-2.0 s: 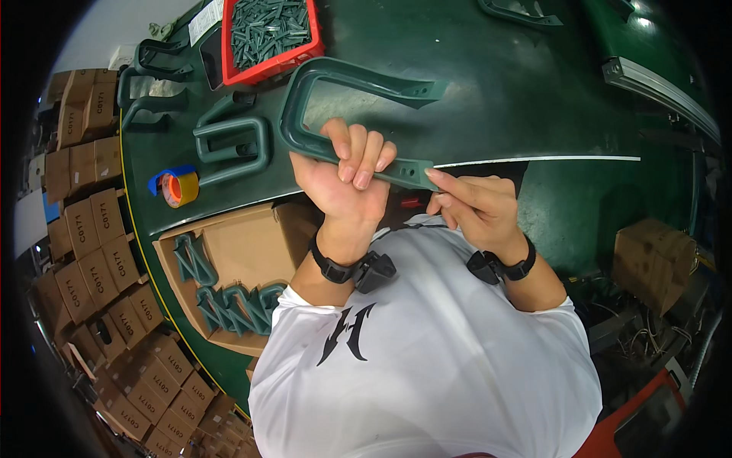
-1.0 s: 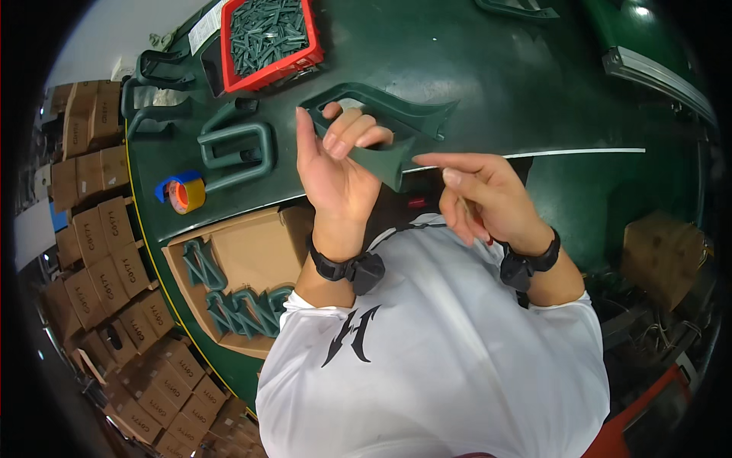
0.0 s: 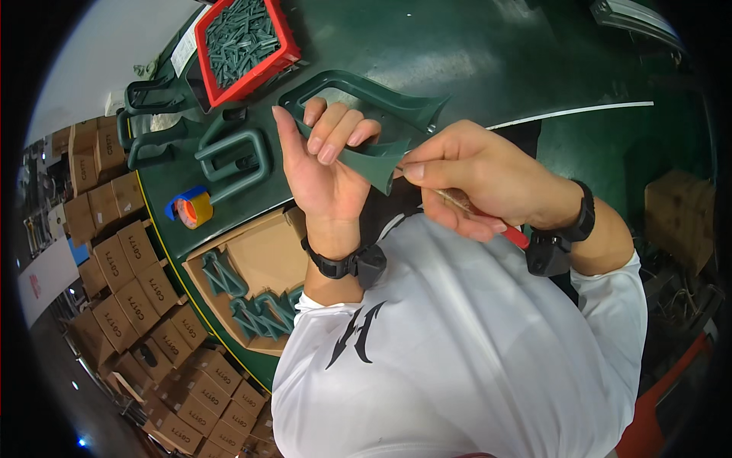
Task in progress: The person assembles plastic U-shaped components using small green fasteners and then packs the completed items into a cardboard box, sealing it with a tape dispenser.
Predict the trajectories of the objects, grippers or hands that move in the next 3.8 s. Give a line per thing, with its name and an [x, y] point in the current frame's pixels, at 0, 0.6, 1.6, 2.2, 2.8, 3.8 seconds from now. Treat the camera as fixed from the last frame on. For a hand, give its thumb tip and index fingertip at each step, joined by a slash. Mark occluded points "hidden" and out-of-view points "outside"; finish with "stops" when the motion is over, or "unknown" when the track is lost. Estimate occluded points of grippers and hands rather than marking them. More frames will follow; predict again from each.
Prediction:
green U-shaped plastic handle: [360, 117] [317, 115] [325, 105] stops
green U-shaped plastic handle: hidden hidden [423, 70] [446, 137] [438, 137] [471, 109]
red-handled trimming knife: [471, 211] [489, 141] hidden hidden hidden hidden
left hand: [277, 106]/[305, 127] [272, 119]/[295, 126] [402, 89]/[412, 76] [398, 135]/[432, 119] [405, 128]/[421, 128] [318, 43]/[285, 21]
right hand: [413, 171]/[441, 216] [455, 105]/[464, 124] [445, 127]/[441, 90] [506, 149]/[484, 83] [485, 140]/[462, 93] [522, 117]/[490, 84]

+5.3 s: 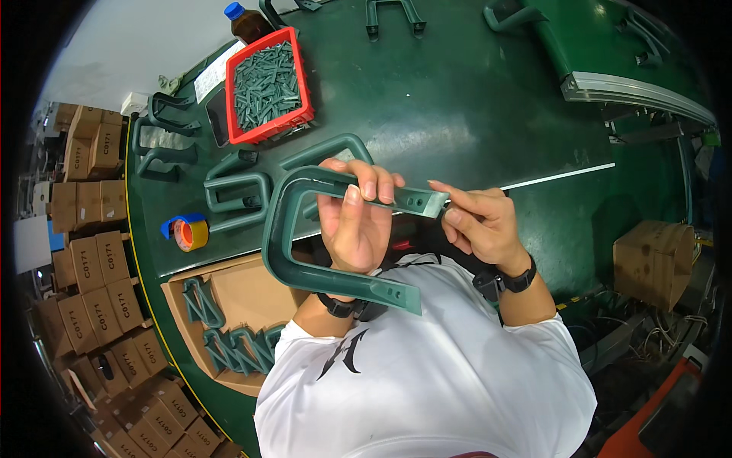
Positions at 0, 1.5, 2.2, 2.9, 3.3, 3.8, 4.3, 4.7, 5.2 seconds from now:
green U-shaped plastic handle: [326, 235] [331, 246] [367, 235] [339, 163] [338, 166] [334, 163] [331, 164] [325, 164] [348, 172]
red-handled trimming knife: hidden hidden [458, 200] hidden hidden hidden hidden hidden [439, 246]
left hand: [356, 190]/[343, 161] [351, 206]/[343, 175] [398, 197]/[375, 143] [284, 183]/[339, 212] [285, 184]/[337, 214] [280, 184]/[336, 212] [279, 190]/[336, 214] [274, 184]/[326, 207] [293, 208]/[358, 228]
right hand: [448, 210]/[429, 183] [441, 205]/[441, 192] [441, 174]/[425, 170] [443, 232]/[422, 197] [424, 238]/[397, 219] [439, 202]/[416, 191] [420, 231]/[417, 218] [409, 260]/[398, 245] [421, 234]/[397, 206]

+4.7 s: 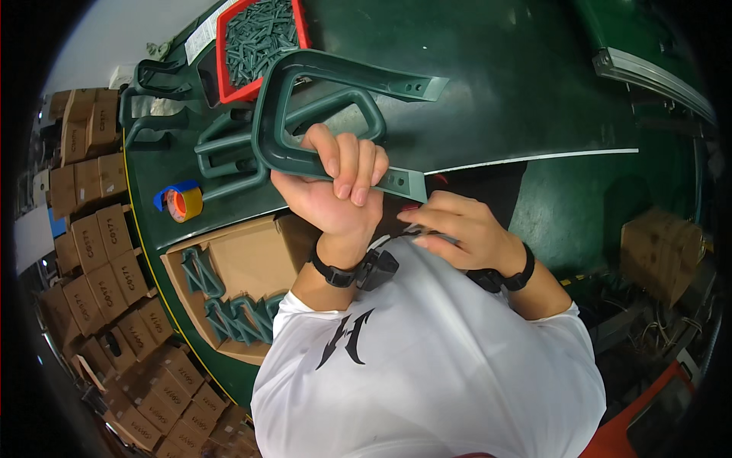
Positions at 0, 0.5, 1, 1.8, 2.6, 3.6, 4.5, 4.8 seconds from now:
green U-shaped plastic handle: [349, 116] [349, 116] [349, 116] [349, 116] [349, 116] [349, 116] [224, 259] [223, 258]
green U-shaped plastic handle: [326, 120] [354, 131] [350, 122] [364, 123] [367, 125] [317, 154] [227, 283] [232, 279]
red-handled trimming knife: hidden [459, 220] [459, 215] [451, 240] [434, 187] hidden [468, 126] [469, 141]
left hand: [264, 147]/[327, 172] [285, 177]/[367, 199] [292, 127]/[327, 162] [314, 130]/[323, 153] [312, 129]/[319, 148] [300, 181]/[279, 160] [259, 266]/[233, 259] [244, 244]/[221, 252]
right hand: [424, 233]/[412, 216] [439, 205]/[412, 170] [445, 203]/[419, 169] [414, 205]/[394, 186] [428, 191]/[406, 185] [367, 174]/[341, 156] [434, 121]/[420, 99] [436, 140]/[423, 118]

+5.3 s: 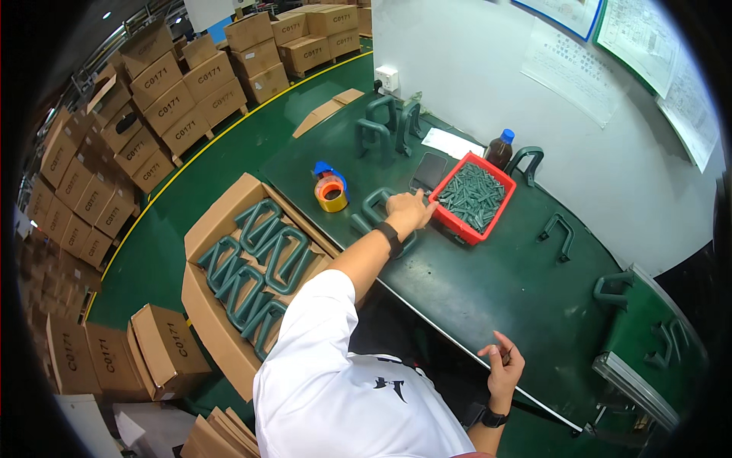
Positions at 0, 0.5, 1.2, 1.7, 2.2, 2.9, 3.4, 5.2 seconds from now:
interlocked pair of green U-shaped handles: [382, 220] [368, 227] [341, 249] [326, 290] [320, 289] [326, 291] [326, 291] hidden
red-handled trimming knife: [504, 357] [501, 359] [497, 349] [487, 345] [478, 340] [499, 328] [511, 321] [513, 319]
left hand: [437, 203]/[420, 193] [410, 240]/[400, 222] [361, 280]/[379, 248] [334, 314]/[352, 287] [333, 307]/[350, 287] [297, 259]/[295, 244] [329, 241]/[330, 234] [446, 314]/[459, 300]
right hand: [493, 348]/[495, 333] [493, 351]/[495, 337] [484, 341]/[483, 327] [469, 337]/[468, 323] [463, 335]/[461, 321] [467, 335]/[467, 320] [492, 316]/[498, 300] outside

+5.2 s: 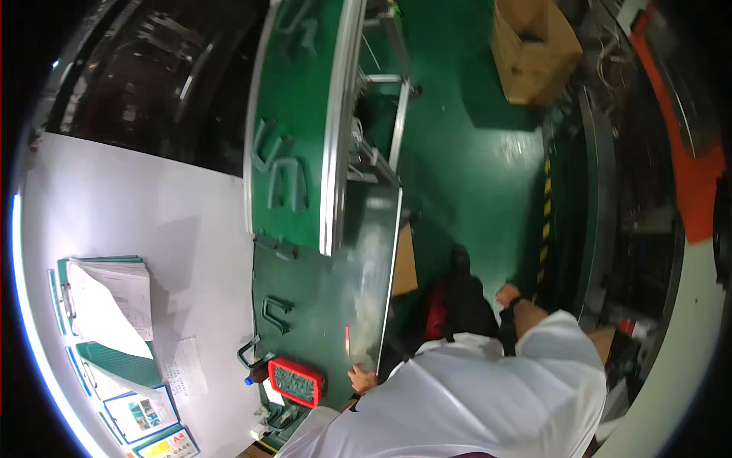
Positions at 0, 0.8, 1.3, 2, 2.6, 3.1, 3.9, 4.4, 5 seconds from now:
left hand: [369, 367]/[356, 363] [389, 300]/[393, 303] [389, 282]/[392, 285] [429, 233]/[427, 236] [436, 93]/[441, 97] [423, 119]/[431, 121] [413, 58]/[420, 61] [422, 58]/[428, 63] [462, 75]/[469, 76]
right hand: [495, 296]/[496, 296] [521, 274]/[515, 278] [520, 263]/[516, 265] [525, 219]/[523, 222] [555, 135]/[551, 137] [529, 80]/[528, 85] [497, 38]/[497, 42] [471, 5]/[471, 7] [457, 8]/[455, 6]

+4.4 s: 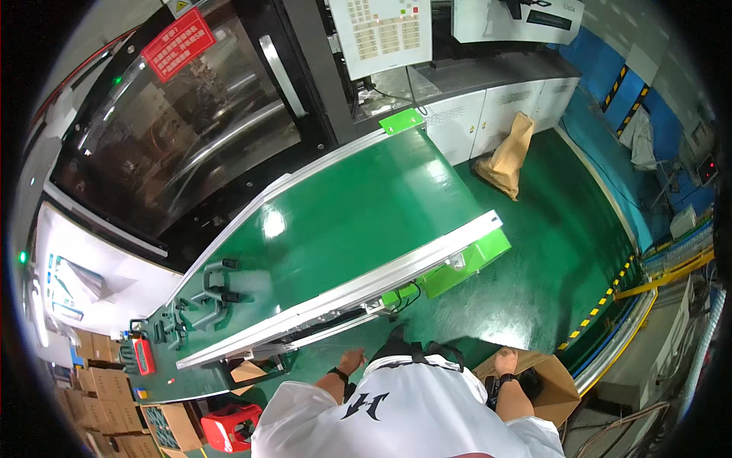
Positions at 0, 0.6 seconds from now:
left hand: [364, 353]/[365, 357] [350, 403]/[357, 406]
right hand: [497, 354]/[499, 351] [486, 338]/[495, 330]

